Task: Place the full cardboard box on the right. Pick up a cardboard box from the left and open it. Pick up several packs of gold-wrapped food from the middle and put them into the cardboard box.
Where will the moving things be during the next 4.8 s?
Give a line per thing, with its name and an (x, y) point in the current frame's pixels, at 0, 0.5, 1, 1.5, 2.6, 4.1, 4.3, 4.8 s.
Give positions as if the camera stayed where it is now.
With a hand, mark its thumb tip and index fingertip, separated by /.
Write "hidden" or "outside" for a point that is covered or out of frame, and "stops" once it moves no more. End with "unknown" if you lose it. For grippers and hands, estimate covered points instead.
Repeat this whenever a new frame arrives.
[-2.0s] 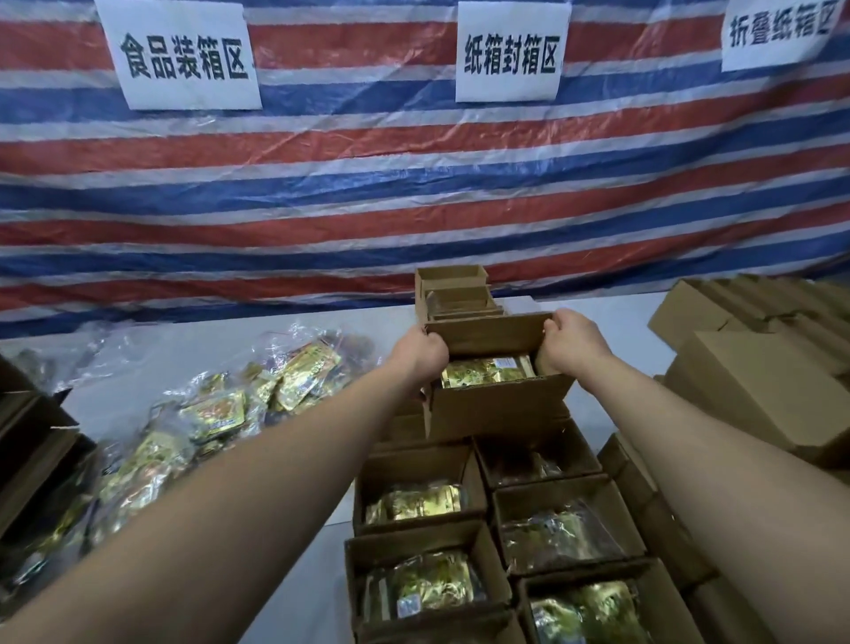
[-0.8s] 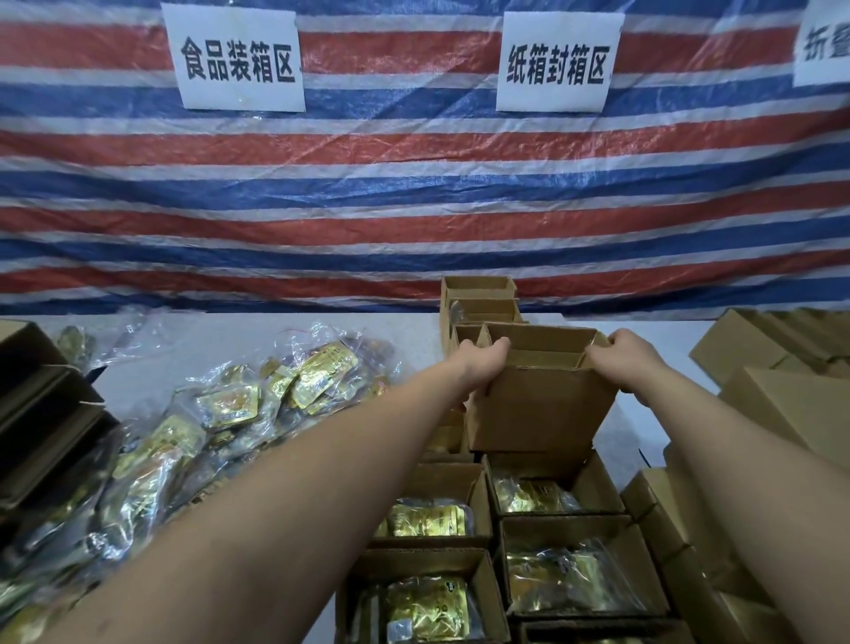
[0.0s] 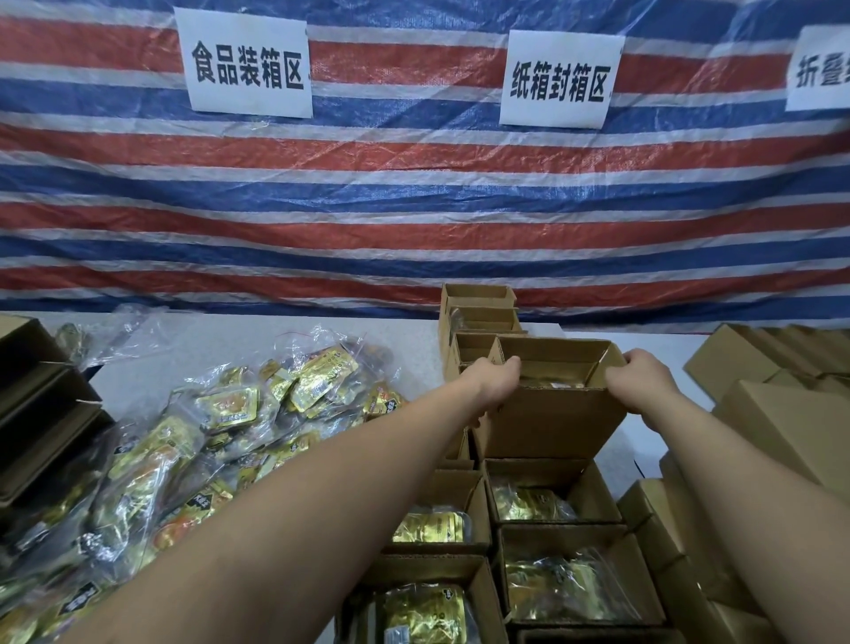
open cardboard box with food packs: (554, 396) (521, 405) stops
small brown cardboard box: (27, 351) (27, 351) (27, 351) (27, 351) outside outside stops
clear bag of gold food packs: hidden hidden (251, 542) (251, 542) (251, 542) (251, 542) (269, 516) (286, 504)
left hand: (513, 356)/(484, 365) (447, 349)/(441, 366) (19, 474)/(49, 477) outside outside outside (231, 566)/(214, 544) (243, 558)/(241, 532)
right hand: (611, 371)/(612, 372) (612, 348)/(630, 333) (297, 411)/(298, 395) outside (11, 422)/(91, 377) outside outside outside

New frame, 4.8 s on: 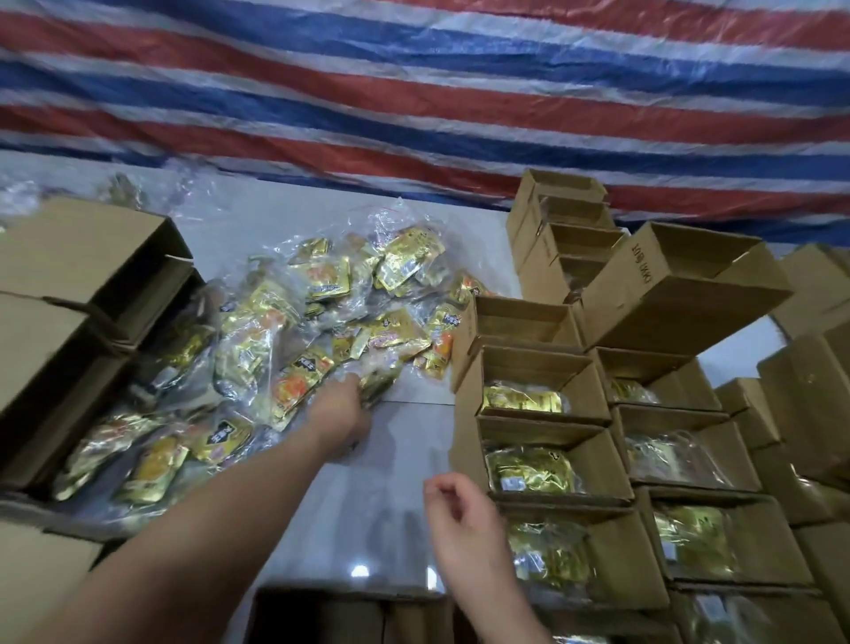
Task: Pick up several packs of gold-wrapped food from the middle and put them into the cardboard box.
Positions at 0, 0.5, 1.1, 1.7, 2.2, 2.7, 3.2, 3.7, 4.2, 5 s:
small brown cardboard box: (352, 617) (352, 617) (352, 617) outside outside outside outside outside stops
clear bag of gold food packs: (372, 376) (445, 380) (473, 519) (329, 611) (340, 615) (361, 616) (335, 638) (359, 622) stops
clear bag of gold food packs: (179, 359) (179, 359) (179, 359) (179, 359) (179, 359) (179, 359) (179, 359) (179, 359) (188, 342) (252, 418)
left hand: (361, 414)/(353, 393) (430, 476)/(434, 428) (288, 581)/(284, 548) (281, 580)/(292, 592) (291, 585)/(294, 599) (295, 591)/(298, 610) (290, 576)/(294, 579) (230, 377)/(206, 370) (187, 374)/(191, 377) (220, 318)/(242, 370)
right hand: (421, 491)/(414, 498) (382, 411)/(389, 385) (425, 583)/(404, 542) outside outside/(306, 626) outside (321, 643)/(330, 615) (400, 484)/(390, 508) (376, 463)/(358, 480) (313, 383)/(266, 411)

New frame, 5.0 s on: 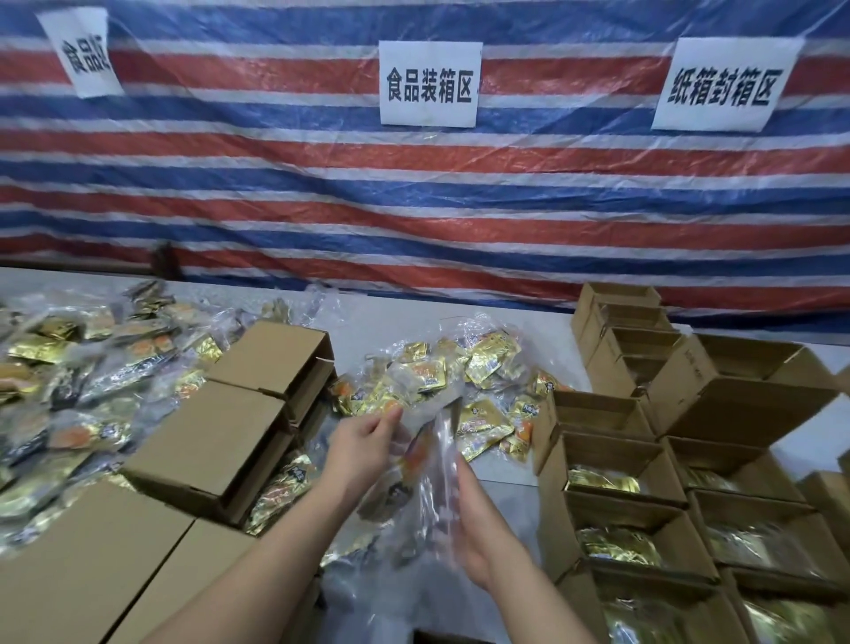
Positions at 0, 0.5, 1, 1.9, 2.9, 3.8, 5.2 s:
small brown cardboard box: (449, 637) (449, 637) (449, 637) (449, 637) outside outside outside
clear bag of gold food packs: (414, 471) (439, 463) (456, 503) (535, 613) outside outside outside
left hand: (397, 404)/(407, 438) (407, 407)/(426, 447) (427, 384)/(459, 427) (555, 576)/(539, 626) (427, 611)/(436, 638) (427, 613)/(431, 640) (402, 608)/(410, 608)
right hand: (451, 450)/(417, 469) (455, 444)/(439, 441) (475, 458)/(493, 442) (555, 559)/(514, 566) outside outside outside/(555, 615)

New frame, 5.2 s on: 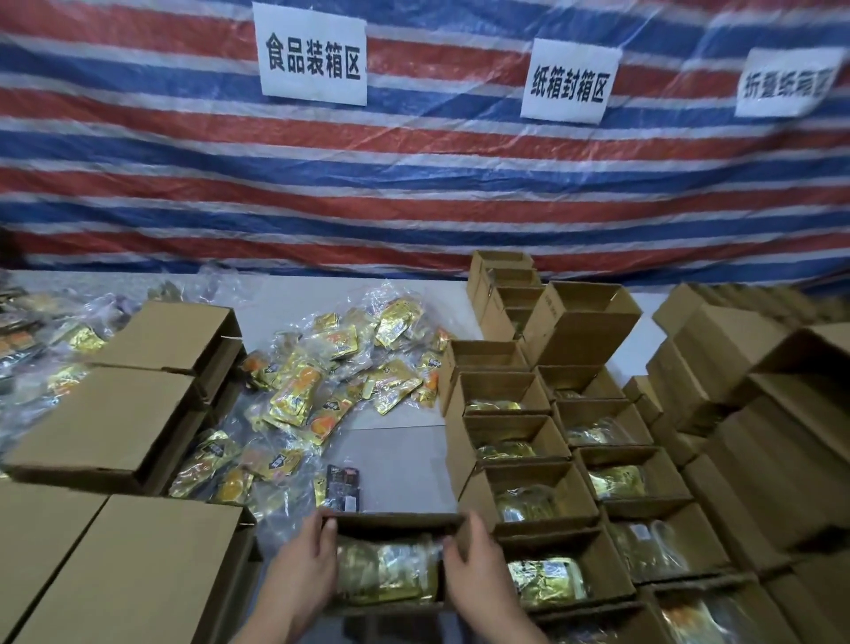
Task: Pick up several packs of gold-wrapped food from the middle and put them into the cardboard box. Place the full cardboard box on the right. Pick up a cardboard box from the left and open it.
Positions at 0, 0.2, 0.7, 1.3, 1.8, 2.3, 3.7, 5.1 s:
small brown cardboard box: (392, 563) (408, 487) (592, 373) (600, 362) (598, 358) (605, 357) stops
clear bag of gold food packs: (388, 568) (404, 495) (590, 368) (600, 350) (602, 344) hidden hidden hidden
left hand: (334, 519)/(341, 519) (349, 436)/(356, 443) (547, 316)/(537, 321) (566, 316)/(551, 322) (583, 310)/(555, 318) (462, 361)/(461, 375) (368, 524)/(369, 562) outside
right hand: (445, 531)/(458, 500) (478, 451)/(472, 468) (654, 339)/(641, 342) (652, 333)/(641, 335) (641, 328)/(643, 328) (574, 344)/(568, 340) (486, 514)/(472, 524) outside

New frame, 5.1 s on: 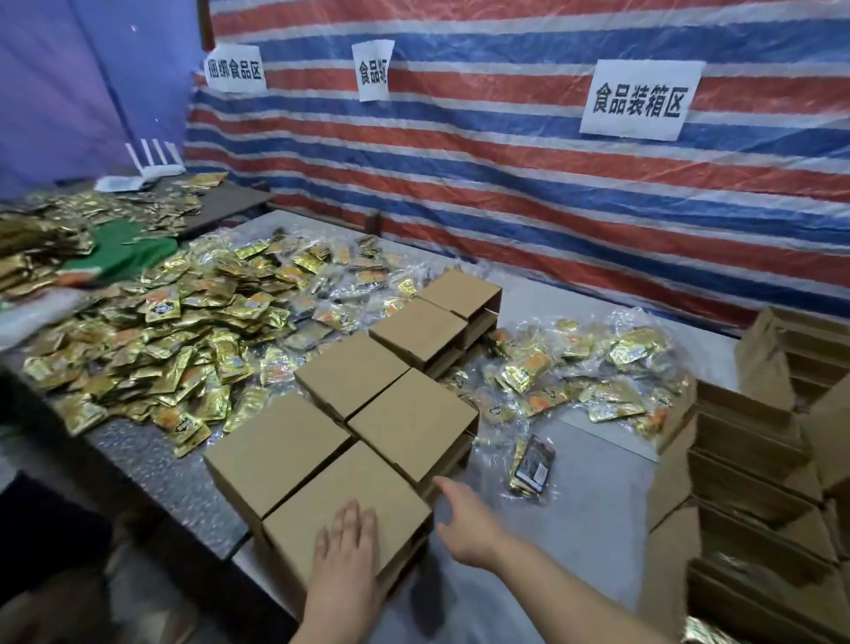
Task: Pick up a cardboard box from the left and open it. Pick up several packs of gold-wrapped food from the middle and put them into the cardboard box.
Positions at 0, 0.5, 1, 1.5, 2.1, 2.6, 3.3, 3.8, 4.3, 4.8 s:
clear bag of gold packs with dark label: (530, 467) (530, 467) (530, 467) (530, 467) (538, 462) (596, 434) (661, 471) (543, 533) (545, 562) (548, 554)
small brown cardboard box: (348, 520) (425, 526) (579, 539) (570, 555) (565, 560) (565, 560) (565, 560) (573, 567) (572, 565) (589, 564)
left hand: (380, 591)/(356, 513) (399, 596)/(396, 558) (536, 491)/(536, 494) (535, 491)/(535, 501) (554, 468)/(514, 443) (595, 453)/(589, 436) (590, 441)/(598, 425) (530, 497)/(534, 503) (524, 505)/(527, 508) (541, 503)/(542, 497)
right hand: (440, 524)/(436, 479) (450, 486)/(444, 465) (622, 541)/(633, 541) (626, 544)/(623, 550) (605, 527)/(622, 512) (634, 475)/(649, 471) (622, 467)/(650, 446) (543, 556)/(548, 541) (555, 564)/(550, 561) (545, 544)/(544, 546)

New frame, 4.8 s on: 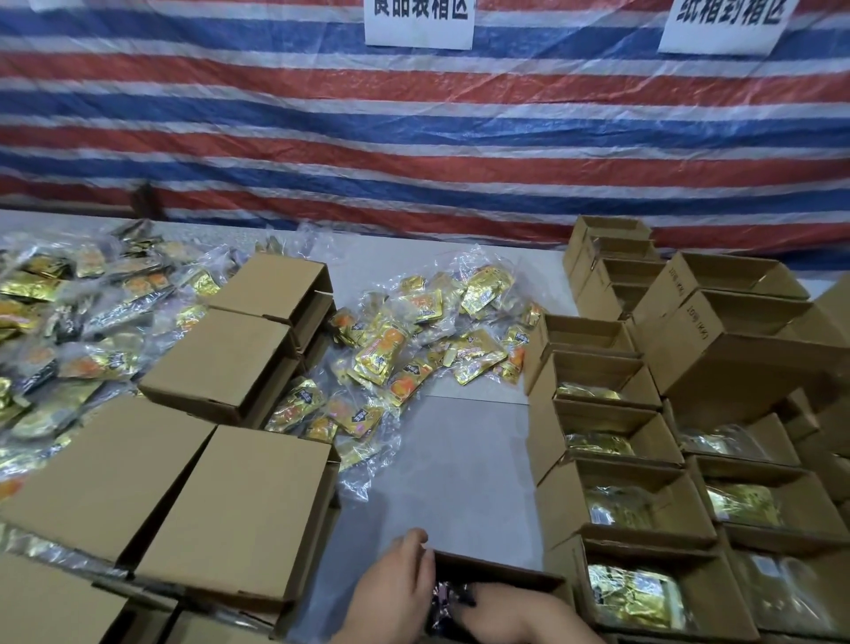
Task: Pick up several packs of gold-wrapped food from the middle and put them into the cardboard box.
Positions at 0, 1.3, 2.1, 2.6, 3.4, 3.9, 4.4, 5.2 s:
clear bag of gold packs with dark label: (449, 608) hidden hidden hidden outside outside hidden hidden
small brown cardboard box: (494, 600) hidden outside outside outside outside outside (501, 636)
clear bag of gold food packs: (377, 353) (393, 333) (535, 417) (576, 418) (594, 512) (479, 612) (457, 621) (450, 631)
left hand: (428, 542)/(428, 528) (407, 346)/(384, 331) (544, 397)/(538, 417) (538, 402)/(544, 394) (539, 469)/(573, 491) (434, 586)/(444, 587) (440, 567)/(443, 573) (438, 575)/(439, 583)
right hand: (444, 587)/(445, 575) (476, 430)/(467, 437) (590, 372)/(536, 375) (601, 393)/(516, 399) (557, 504)/(545, 492) outside/(476, 615) outside/(456, 595) (456, 612)/(450, 588)

